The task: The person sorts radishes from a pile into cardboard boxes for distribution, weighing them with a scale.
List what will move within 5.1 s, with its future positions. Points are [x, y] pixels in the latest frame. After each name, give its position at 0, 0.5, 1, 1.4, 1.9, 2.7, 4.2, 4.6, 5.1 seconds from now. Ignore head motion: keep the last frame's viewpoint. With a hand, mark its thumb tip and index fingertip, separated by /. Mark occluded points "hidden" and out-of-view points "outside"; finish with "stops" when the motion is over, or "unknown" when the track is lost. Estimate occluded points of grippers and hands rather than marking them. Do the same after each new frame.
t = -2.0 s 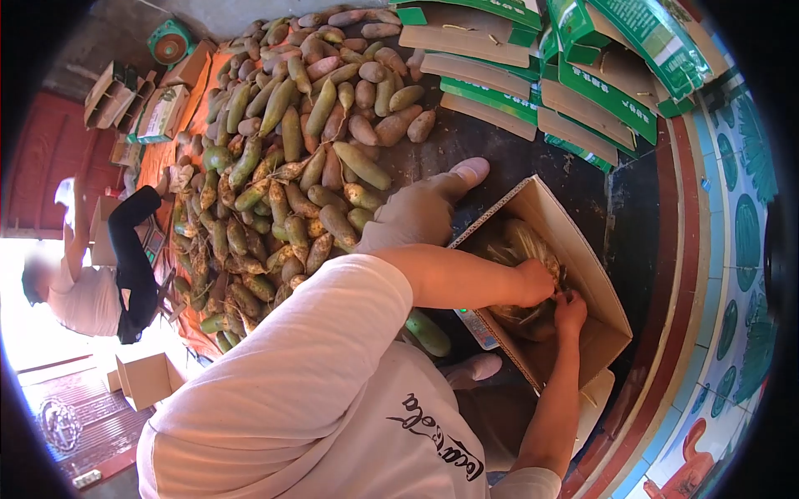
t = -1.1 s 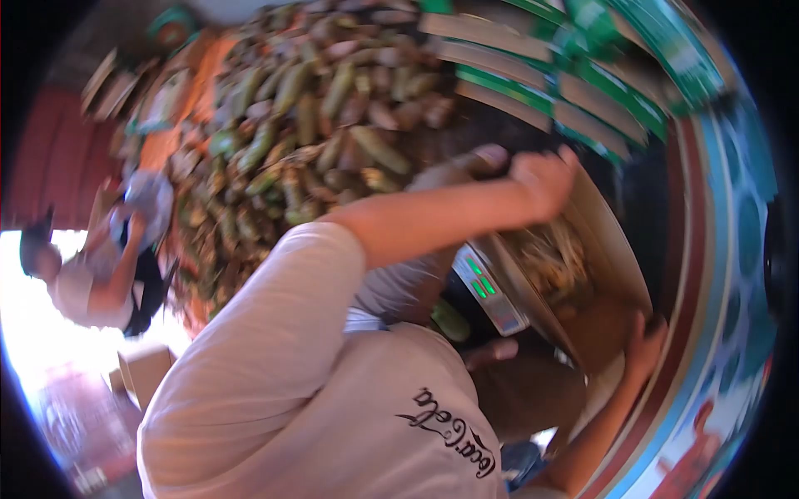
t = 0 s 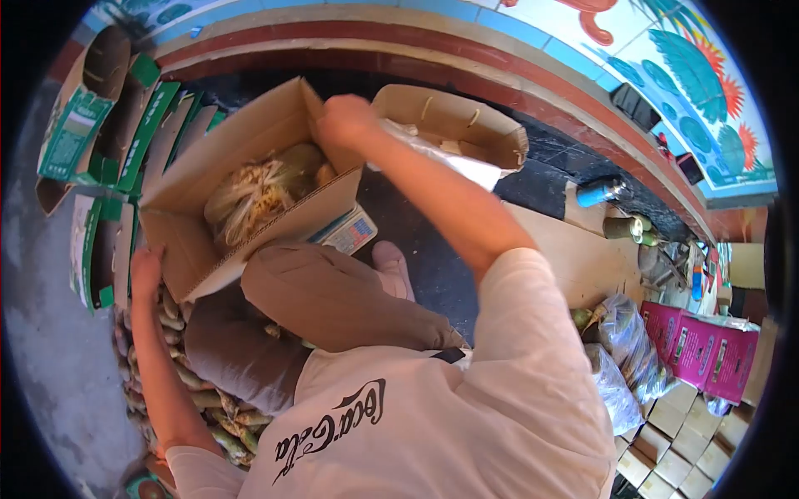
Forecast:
open brown cardboard box: [250, 190] [351, 199] [566, 295] [539, 315] [554, 323] [529, 323] [545, 339] [545, 348] [538, 421]
clear plastic bag of radishes: [260, 197] [349, 202] [549, 306] [526, 313] [540, 322] [517, 318] [541, 335] hidden hidden
left hand: [160, 244]/[161, 250] [114, 198]/[127, 208] [506, 250]/[482, 243] [525, 271]/[515, 263] [403, 196]/[398, 198] [236, 205]/[245, 209] [180, 238]/[192, 236] [192, 227]/[201, 227] [206, 214]/[215, 216]
right hand: [331, 123]/[331, 120] [555, 123]/[561, 129] [633, 336]/[633, 338] [581, 357]/[583, 363] [552, 277]/[565, 259] [571, 321]/[578, 315] [488, 293]/[503, 281] [491, 326]/[499, 313] [507, 406]/[512, 403]

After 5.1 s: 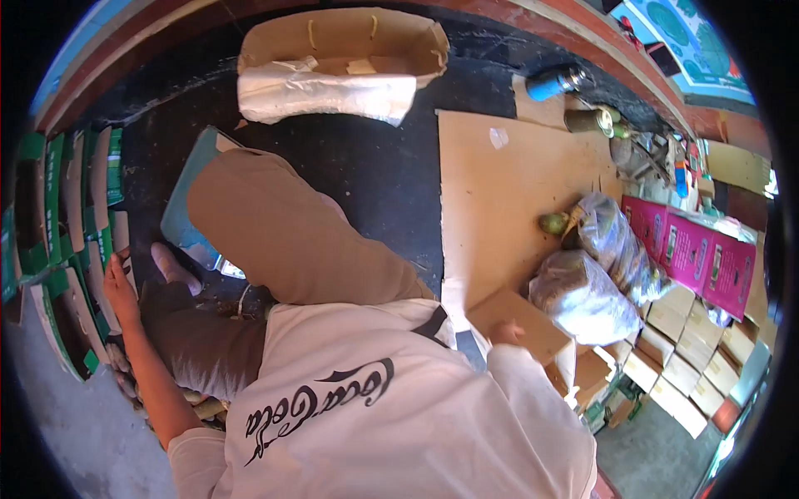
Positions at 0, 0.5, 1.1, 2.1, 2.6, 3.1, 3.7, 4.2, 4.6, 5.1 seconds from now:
open brown cardboard box: [531, 343] hidden hidden hidden hidden hidden hidden [441, 481] stops
left hand: [114, 256]/[126, 250] [89, 305]/[87, 298] [220, 390]/[223, 390] [240, 393]/[240, 392] [276, 388]/[276, 391] [305, 385]/[301, 386] [311, 384]/[294, 384] [311, 377]/[302, 376] [317, 380]/[310, 383] [318, 412]/[309, 426]
right hand: [495, 333]/[499, 328] [480, 277]/[485, 269] [137, 176]/[141, 162] [125, 212]/[125, 206] [124, 206]/[128, 201] [119, 220]/[134, 203] [148, 193]/[144, 187] [167, 184]/[165, 174] [162, 196]/[162, 189] [159, 202]/[158, 196]

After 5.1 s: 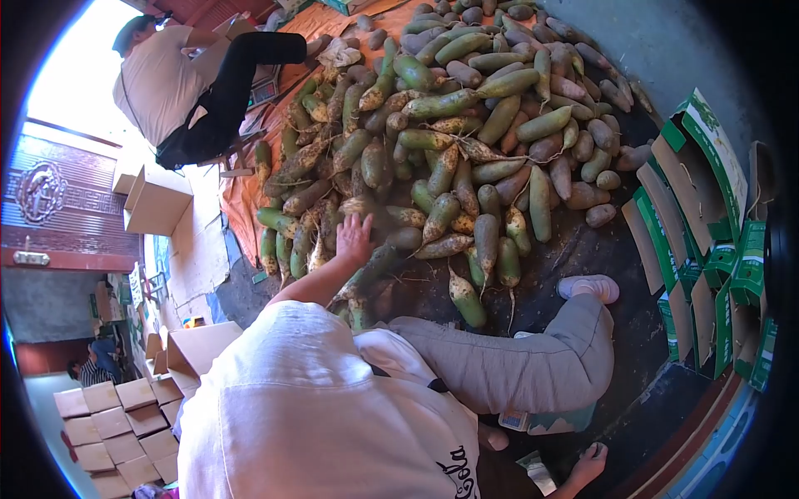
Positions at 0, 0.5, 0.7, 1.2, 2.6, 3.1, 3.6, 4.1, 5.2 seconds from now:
left hand: [373, 244]/[371, 215] [375, 275]/[383, 247] [382, 266]/[388, 241] [381, 273]/[389, 254] [413, 203]/[425, 171] [435, 246]/[457, 218] [474, 260]/[504, 254] [472, 265]/[491, 262] [436, 196]/[433, 199]
right hand: [595, 445]/[598, 444] [592, 443]/[594, 443] [591, 446]/[593, 445] [587, 457]/[590, 456] outside outside outside outside [488, 402]/[501, 393]

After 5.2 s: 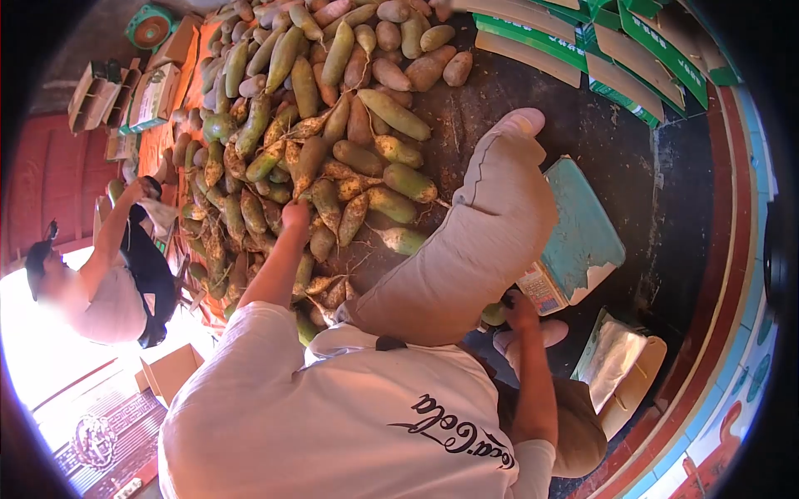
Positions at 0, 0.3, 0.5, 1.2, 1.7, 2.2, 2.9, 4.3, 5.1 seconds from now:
long green radish with a pale tip: [494, 313] hidden hidden hidden hidden [411, 243] [448, 173] [456, 176] [390, 182]
short green radish: [392, 205] [392, 205] [392, 205] [399, 207] [340, 193] [321, 222] hidden hidden hidden
left hand: [303, 193]/[306, 196] [375, 188]/[375, 168] [394, 185]/[406, 164] [403, 204]/[405, 181] [325, 209]/[323, 177] [301, 232]/[305, 203] [326, 261]/[333, 234] [440, 166]/[451, 153] [344, 198]/[360, 164]
right hand: [503, 309]/[510, 292] [480, 316]/[494, 295] [483, 320]/[497, 297] [497, 320]/[509, 299] [508, 321]/[518, 302] [503, 292]/[511, 271] [491, 291]/[496, 274] [632, 308]/[631, 313] [651, 331]/[656, 328]

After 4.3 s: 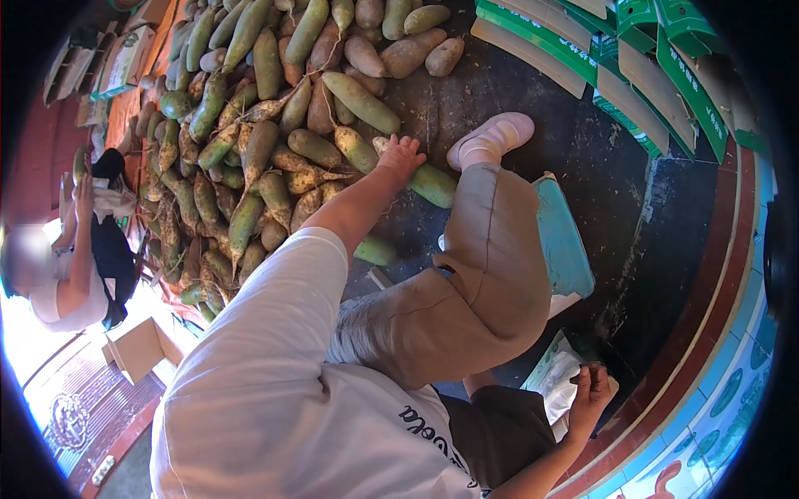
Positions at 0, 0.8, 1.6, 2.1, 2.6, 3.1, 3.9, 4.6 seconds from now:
long green radish with a pale tip: [422, 178] [343, 192] stops
left hand: [405, 168]/[419, 154] [294, 197]/[314, 161] [331, 200]/[329, 169] [302, 225]/[291, 201] [294, 226]/[278, 195] [290, 235]/[273, 201] [299, 238]/[285, 210] [305, 229]/[292, 201]
right hand: [585, 369]/[582, 373] [596, 405]/[602, 401] outside [644, 449]/[633, 443] [631, 436]/[620, 429] [622, 443]/[614, 436] [614, 440]/[608, 433] outside

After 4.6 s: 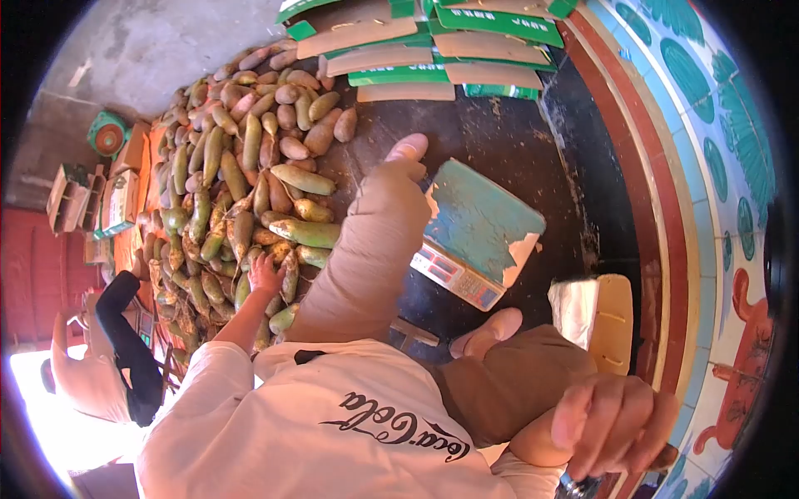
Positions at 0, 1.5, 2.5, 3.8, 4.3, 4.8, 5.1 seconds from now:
left hand: [285, 269]/[271, 254] [284, 269]/[275, 254] [287, 269]/[276, 256] [297, 276]/[288, 262] [297, 266]/[286, 250] stops
right hand: [670, 457]/[637, 458] [654, 456]/[661, 469] [686, 411]/[654, 408] [681, 369]/[646, 371] [679, 347]/[645, 351] [645, 265]/[618, 261] [643, 266]/[618, 261]

